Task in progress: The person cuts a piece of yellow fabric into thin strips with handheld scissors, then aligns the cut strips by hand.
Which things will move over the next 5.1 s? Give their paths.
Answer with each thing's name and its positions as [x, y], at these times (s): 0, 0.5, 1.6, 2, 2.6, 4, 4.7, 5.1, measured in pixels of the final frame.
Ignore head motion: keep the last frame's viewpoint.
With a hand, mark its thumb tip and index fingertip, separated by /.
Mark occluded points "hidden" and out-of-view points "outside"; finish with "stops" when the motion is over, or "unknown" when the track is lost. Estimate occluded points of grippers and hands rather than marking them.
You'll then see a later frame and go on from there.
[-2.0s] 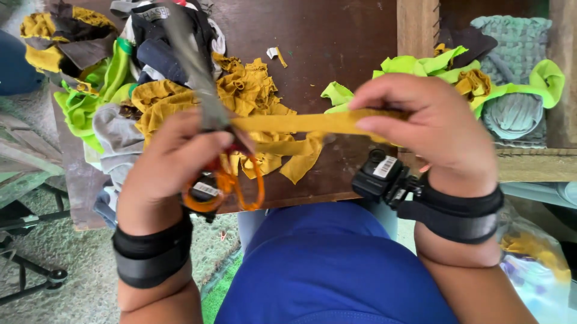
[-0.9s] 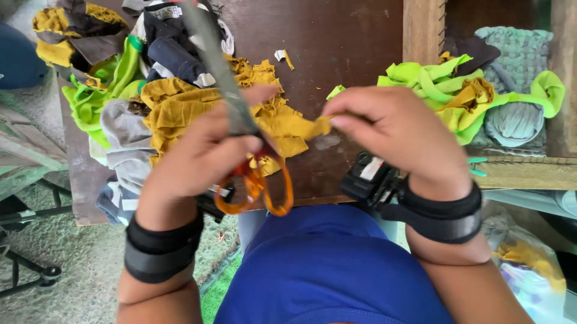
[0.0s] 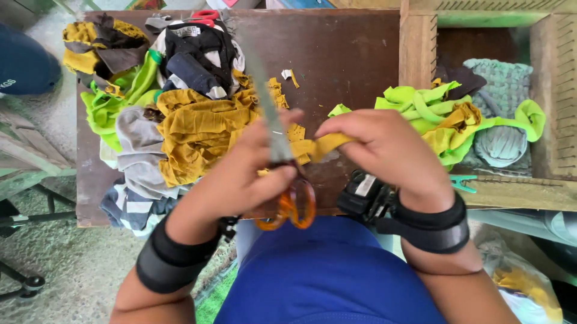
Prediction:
orange-handled scissors: [280, 151] [276, 139] [325, 124] [342, 133] [358, 119] [471, 112] [406, 89] [372, 79]
long yellow fabric strip: [317, 147] [337, 136] [338, 161] [345, 177] [447, 129] [430, 140] [383, 139] [341, 135]
left hand: [287, 167]/[289, 161] [282, 171]/[292, 173] [337, 157]/[331, 151] [339, 174]/[347, 157] [354, 163]/[356, 147] [397, 148]/[408, 126] [377, 123]/[382, 113] [323, 139]/[328, 130]
right hand: [341, 143]/[321, 129] [387, 131]/[365, 114] [334, 135]/[336, 106] [337, 136]/[342, 128] [348, 123]/[355, 121] [477, 154]/[491, 113] [402, 129]/[417, 61] [361, 106]/[365, 48]

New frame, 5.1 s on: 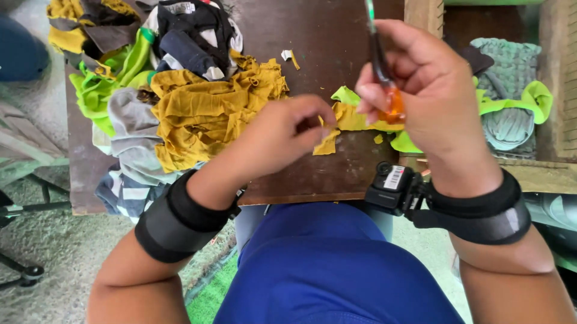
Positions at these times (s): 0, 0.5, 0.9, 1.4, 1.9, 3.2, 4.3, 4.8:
orange-handled scissors: [378, 59] [401, 67] [377, 71] [360, 75] [420, 69] [374, 81] [353, 97] [345, 109]
long yellow fabric strip: [343, 119] [338, 119] [360, 124] [345, 122] [360, 117] [340, 137] [298, 121] [309, 129]
left hand: [324, 124]/[329, 114] [323, 160]/[324, 153] [346, 126]/[346, 111] [355, 140]/[349, 106] [320, 96]/[321, 89] [348, 124]/[341, 113] [264, 75]/[268, 73] [280, 95]/[281, 87]
right hand: [365, 88]/[372, 25] [389, 99]/[401, 45] [356, 127]/[376, 51] [346, 129]/[360, 67] [389, 112]/[417, 48] [357, 117]/[380, 67] [362, 151]/[373, 90] [360, 158]/[367, 102]

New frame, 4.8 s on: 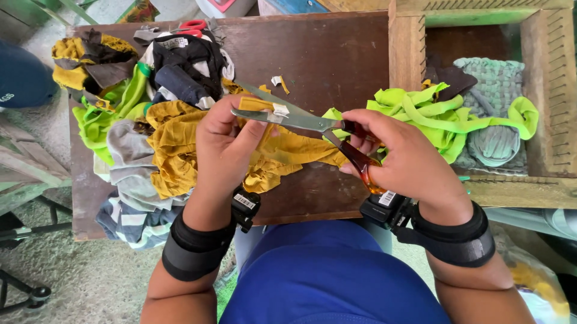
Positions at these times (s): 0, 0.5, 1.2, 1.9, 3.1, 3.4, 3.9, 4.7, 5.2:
orange-handled scissors: [325, 126] [330, 141] [327, 139] [326, 160] [323, 158] [324, 108] [317, 93] [345, 72] [356, 72]
long yellow fabric strip: [288, 147] [295, 152] [290, 150] [288, 155] [289, 156] [307, 152] [309, 150] [312, 147] [316, 150]
left hand: [262, 117]/[263, 109] [267, 130]/[265, 127] [246, 134]/[248, 123] [256, 151]/[253, 137] [291, 154]/[293, 142] [304, 148]/[298, 105] [308, 143]/[295, 75] [310, 134]/[321, 122] [320, 143]/[328, 145]
right hand: [342, 171]/[344, 119] [354, 188]/[341, 137] [371, 166]/[349, 134] [356, 203]/[338, 157] [347, 198]/[331, 153] [333, 153]/[329, 106] [321, 131]/[320, 86] [327, 118]/[332, 71] [329, 116]/[341, 70]

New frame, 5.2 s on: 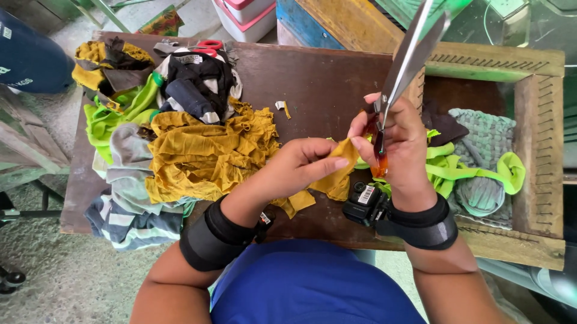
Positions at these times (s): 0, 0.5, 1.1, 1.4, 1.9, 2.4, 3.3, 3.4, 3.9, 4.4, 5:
orange-handled scissors: [383, 103] [339, 115] [367, 98] [373, 101] [373, 96] [364, 99] [365, 98] [365, 98] [369, 97] [348, 109] [368, 92]
long yellow fabric strip: [335, 169] [323, 169] [319, 160] [319, 160] [317, 167] [317, 165] [315, 165] [316, 165] [318, 163] [317, 166] [317, 171]
left hand: [340, 163]/[346, 166] [332, 159]/[325, 151] [308, 138]/[318, 138] [326, 145]/[320, 136] [323, 144]/[326, 139] [318, 140]/[319, 139] [324, 145]/[324, 140] [321, 142]/[322, 140] [319, 149]/[323, 139] [321, 148]/[321, 142] [325, 158]/[330, 142]
right hand: [351, 139]/[369, 100] [333, 152]/[341, 112] [336, 143]/[351, 101] [336, 144]/[353, 101] [342, 131]/[361, 91] [338, 133]/[353, 95] [335, 136]/[349, 96] [334, 136]/[349, 96] [337, 134]/[352, 95] [325, 147]/[337, 101] [337, 128]/[355, 90]

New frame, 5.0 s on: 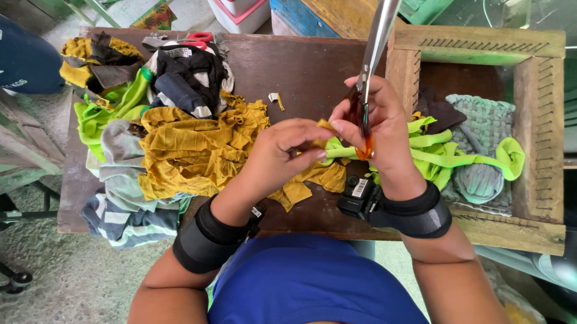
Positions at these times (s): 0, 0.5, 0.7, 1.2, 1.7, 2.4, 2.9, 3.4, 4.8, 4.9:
orange-handled scissors: [364, 86] [337, 136] [335, 150] [336, 160] stops
long yellow fabric strip: [314, 167] [296, 162] [296, 164] [301, 169] [301, 170] [304, 169] [303, 169] [309, 169] stops
left hand: [322, 153]/[327, 138] [287, 124]/[274, 87] [285, 125]/[275, 83] [295, 140]/[286, 97] [300, 145]/[288, 96] [303, 143]/[261, 80] [298, 130]/[295, 122] [306, 133]/[303, 127] [295, 131]/[294, 128] [301, 139]/[294, 136]
right hand: [333, 123]/[351, 84] [340, 181]/[341, 140] [339, 198]/[341, 151] [344, 202]/[344, 162] [343, 205]/[346, 166] [342, 200]/[349, 164] [334, 198]/[346, 159] [333, 196]/[345, 157] stops

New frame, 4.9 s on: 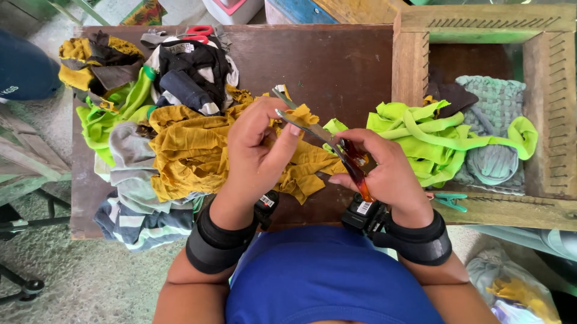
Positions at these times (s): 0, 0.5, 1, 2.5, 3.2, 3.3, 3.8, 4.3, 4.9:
orange-handled scissors: [332, 141] [330, 142] [329, 142] [329, 155] [335, 111] [340, 112] [350, 99] [354, 100] [370, 96]
long yellow fabric strip: [305, 157] [301, 158] [302, 158] [301, 161] [312, 170] [314, 168] [309, 157] [311, 157] [324, 154]
thin yellow fabric trimming: hidden hidden hidden hidden [322, 112] [321, 116] [300, 128] [299, 116] [298, 101]
left hand: [295, 124]/[287, 121] [287, 121]/[280, 119] [295, 126]/[284, 125] [295, 143]/[290, 143] [324, 152]/[324, 145] [324, 149]/[322, 142] [293, 115]/[304, 108] [305, 120]/[305, 106] [319, 149]/[313, 144]
right hand: [329, 182]/[339, 138] [332, 185]/[340, 141] [330, 187]/[337, 143] [337, 202]/[331, 155] [326, 157]/[339, 115] [326, 156]/[335, 121] [326, 147]/[336, 111] [323, 150]/[334, 112] [339, 142]/[350, 102]

